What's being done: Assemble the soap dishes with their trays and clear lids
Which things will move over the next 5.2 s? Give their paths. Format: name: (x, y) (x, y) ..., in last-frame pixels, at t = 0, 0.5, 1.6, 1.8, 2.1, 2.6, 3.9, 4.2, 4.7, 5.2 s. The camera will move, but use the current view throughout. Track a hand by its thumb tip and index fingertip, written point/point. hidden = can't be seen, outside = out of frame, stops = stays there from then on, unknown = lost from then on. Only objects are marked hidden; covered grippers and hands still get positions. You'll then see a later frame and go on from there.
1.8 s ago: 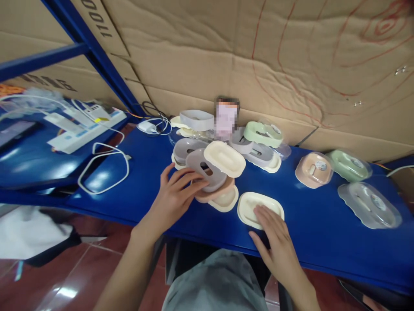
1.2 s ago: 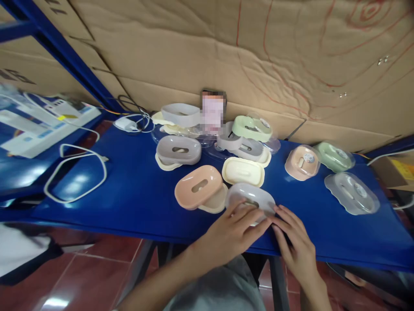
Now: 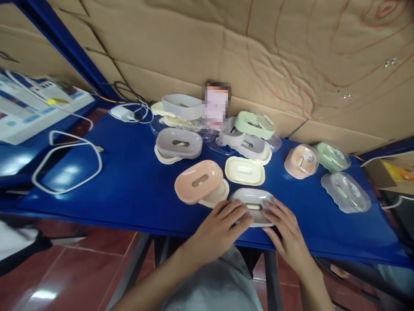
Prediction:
grey soap dish: (254, 207) (253, 208) (257, 214) (256, 215) (255, 215) (257, 217) (258, 217) (262, 216) (263, 218) (266, 221)
clear lid with sticker: hidden hidden (256, 209) (256, 210) (256, 209) (258, 209) (256, 215) (260, 212) (262, 213) (264, 214)
left hand: (244, 226)/(251, 221) (240, 226)/(249, 221) (242, 228)/(244, 203) stops
right hand: (264, 228)/(261, 213) (278, 168)/(289, 145) (265, 230)/(268, 215) (266, 231)/(270, 218) (266, 230)/(273, 217) (264, 229)/(273, 214) (262, 238)/(276, 206) (268, 233)/(276, 204) (271, 230)/(276, 204) unknown

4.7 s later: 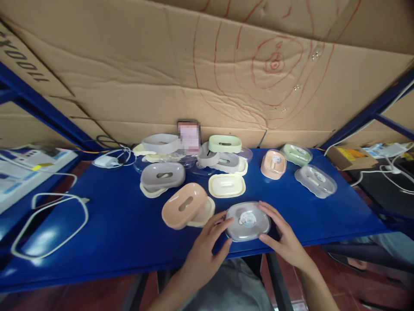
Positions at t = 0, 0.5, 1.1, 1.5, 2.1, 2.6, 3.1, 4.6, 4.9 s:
grey soap dish: (247, 223) (249, 225) (248, 224) (245, 223) (246, 221) (247, 219) (263, 204) (285, 196) (285, 196)
clear lid with sticker: (247, 219) (249, 220) (248, 220) (245, 218) (246, 216) (247, 214) (264, 200) (285, 191) (285, 191)
peach soap dish: (185, 205) (185, 205) (185, 205) (185, 205) (185, 205) (185, 205) (184, 203) (201, 209) (203, 212)
left hand: (226, 238)/(233, 220) (227, 237)/(233, 220) (226, 238)/(234, 220) (226, 237)/(233, 218) (228, 242)/(234, 220) (227, 240)/(233, 218) (190, 235)/(195, 222) (179, 232)/(190, 219) (186, 235)/(189, 217)

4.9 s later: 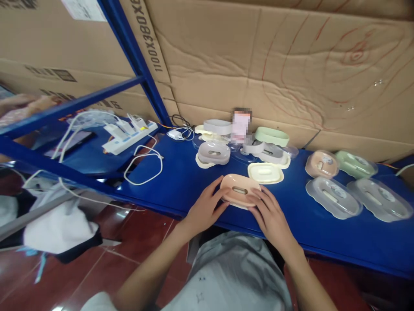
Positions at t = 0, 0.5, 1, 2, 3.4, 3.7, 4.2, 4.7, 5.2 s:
peach soap dish: (240, 191) (236, 194) (237, 194) (238, 197) hidden (348, 174) (333, 170) (335, 173) (335, 173)
clear lid with sticker: hidden hidden (234, 140) (237, 192) hidden (350, 169) (335, 165) (337, 167) (337, 167)
cream oval tray: (265, 173) (265, 173) (265, 173) (265, 173) (265, 173) (265, 173) (265, 173) (265, 173) (241, 194)
left hand: (227, 202)/(231, 190) (226, 208)/(229, 200) (228, 208)/(230, 198) (230, 208)/(227, 185) (229, 206)/(232, 199) (229, 206)/(232, 199) (229, 206)/(232, 199) (228, 206)/(231, 199) (229, 207)/(235, 194)
right hand: (252, 207)/(245, 197) (246, 210)/(240, 197) (237, 145)/(234, 134) (252, 215)/(241, 203) unknown

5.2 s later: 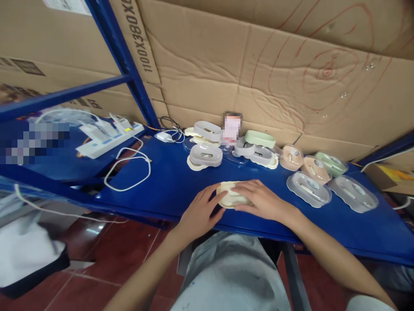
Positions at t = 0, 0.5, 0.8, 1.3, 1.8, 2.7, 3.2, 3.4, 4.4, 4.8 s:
cream oval tray: (234, 194) (261, 194) (254, 191) hidden hidden hidden hidden hidden hidden hidden
grey soap dish: (206, 155) (208, 156) (220, 171) (245, 190) (236, 197) (230, 194) (236, 205) (239, 205) (320, 160) (315, 159)
clear lid with sticker: hidden hidden hidden hidden (228, 151) (232, 176) (237, 199) (240, 199) (321, 156) (316, 155)
cream oval tray: (195, 166) (198, 166) (202, 166) (202, 166) (202, 166) (202, 166) (202, 166) (202, 166) (203, 166) (233, 189)
left hand: (223, 208)/(229, 194) (201, 166)/(203, 159) (215, 181)/(216, 176) (234, 200)/(241, 198) (226, 208)/(232, 204) (222, 204)/(219, 184) (228, 214)/(230, 191) (227, 213)/(231, 192) (200, 180)/(198, 170) (219, 200)/(221, 198)
right hand: (236, 209)/(229, 192) (269, 180)/(264, 180) (261, 199)/(263, 178) (254, 207)/(248, 198) (227, 159)/(225, 147) (237, 180)/(231, 170) (244, 220)/(238, 200) (246, 220)/(242, 202) (321, 165)/(328, 155) (296, 167)/(296, 156)

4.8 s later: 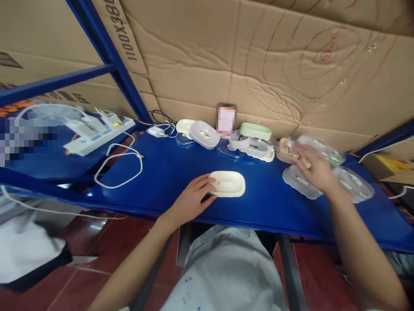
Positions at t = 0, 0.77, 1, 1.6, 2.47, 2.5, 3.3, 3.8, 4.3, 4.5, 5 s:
cream oval tray: (226, 183) (225, 192) hidden hidden hidden hidden hidden hidden hidden hidden hidden
grey soap dish: (256, 147) (238, 174) (226, 185) (227, 188) (228, 189) (228, 189) (225, 192) (227, 197) (314, 168) (367, 168) (341, 158)
clear lid with sticker: hidden (263, 146) (263, 146) (263, 146) (265, 152) (265, 154) (224, 186) (225, 192) (316, 162) (368, 163) (342, 153)
left hand: (213, 195)/(215, 192) (217, 200)/(219, 177) (217, 202)/(221, 182) (219, 204)/(224, 189) (220, 204)/(224, 189) (220, 204)/(224, 189) (217, 204)/(219, 177) (218, 207)/(222, 182) (217, 205)/(220, 178) (217, 202)/(222, 181) (217, 201)/(222, 187)
right hand: (293, 159)/(292, 148) (242, 187)/(236, 179) (231, 199)/(221, 195) (234, 206)/(220, 197) (273, 150)/(274, 145) (274, 150)/(275, 145) (242, 206)/(233, 194) (238, 211)/(233, 189) (300, 186)/(332, 169) (342, 171)/(381, 165) (325, 159)/(345, 151)

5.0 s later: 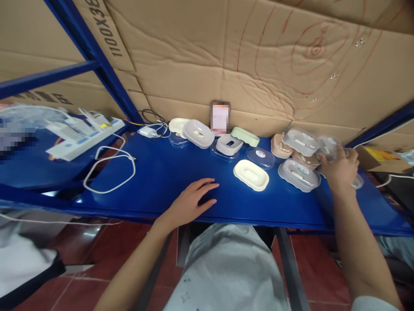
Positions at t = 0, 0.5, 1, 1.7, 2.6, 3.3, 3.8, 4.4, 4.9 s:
grey soap dish: (299, 176) (299, 176) (299, 176) (299, 176) (299, 176) (299, 176) (299, 176) (299, 176) (309, 181)
clear lid with sticker: (300, 172) (300, 172) (300, 172) (300, 172) (300, 172) (300, 172) (300, 172) (300, 172) (308, 176)
cream oval tray: (251, 175) (251, 175) (242, 180) (246, 191) hidden hidden hidden hidden hidden
grey soap dish: (229, 144) (229, 144) (230, 146) (246, 178) (234, 180) (234, 182) (306, 167) (322, 166) (322, 166)
clear lid with sticker: (261, 157) (261, 157) (261, 157) (261, 157) (235, 173) (235, 175) (307, 161) (324, 161) (323, 160)
left hand: (214, 200)/(219, 186) (216, 193)/(221, 180) (227, 159)/(228, 152) (231, 194)/(238, 183) (229, 191)/(229, 158) (229, 192)/(232, 164) (228, 185)/(234, 166) (286, 206)/(292, 192) (304, 201)/(308, 189)
right hand: (317, 153)/(335, 145) (311, 151)/(325, 138) (240, 194)/(231, 182) (255, 197)/(251, 185) (247, 180)/(240, 168) (237, 194)/(230, 179) (303, 178)/(313, 158) (331, 177)/(332, 161) (327, 176)/(336, 159)

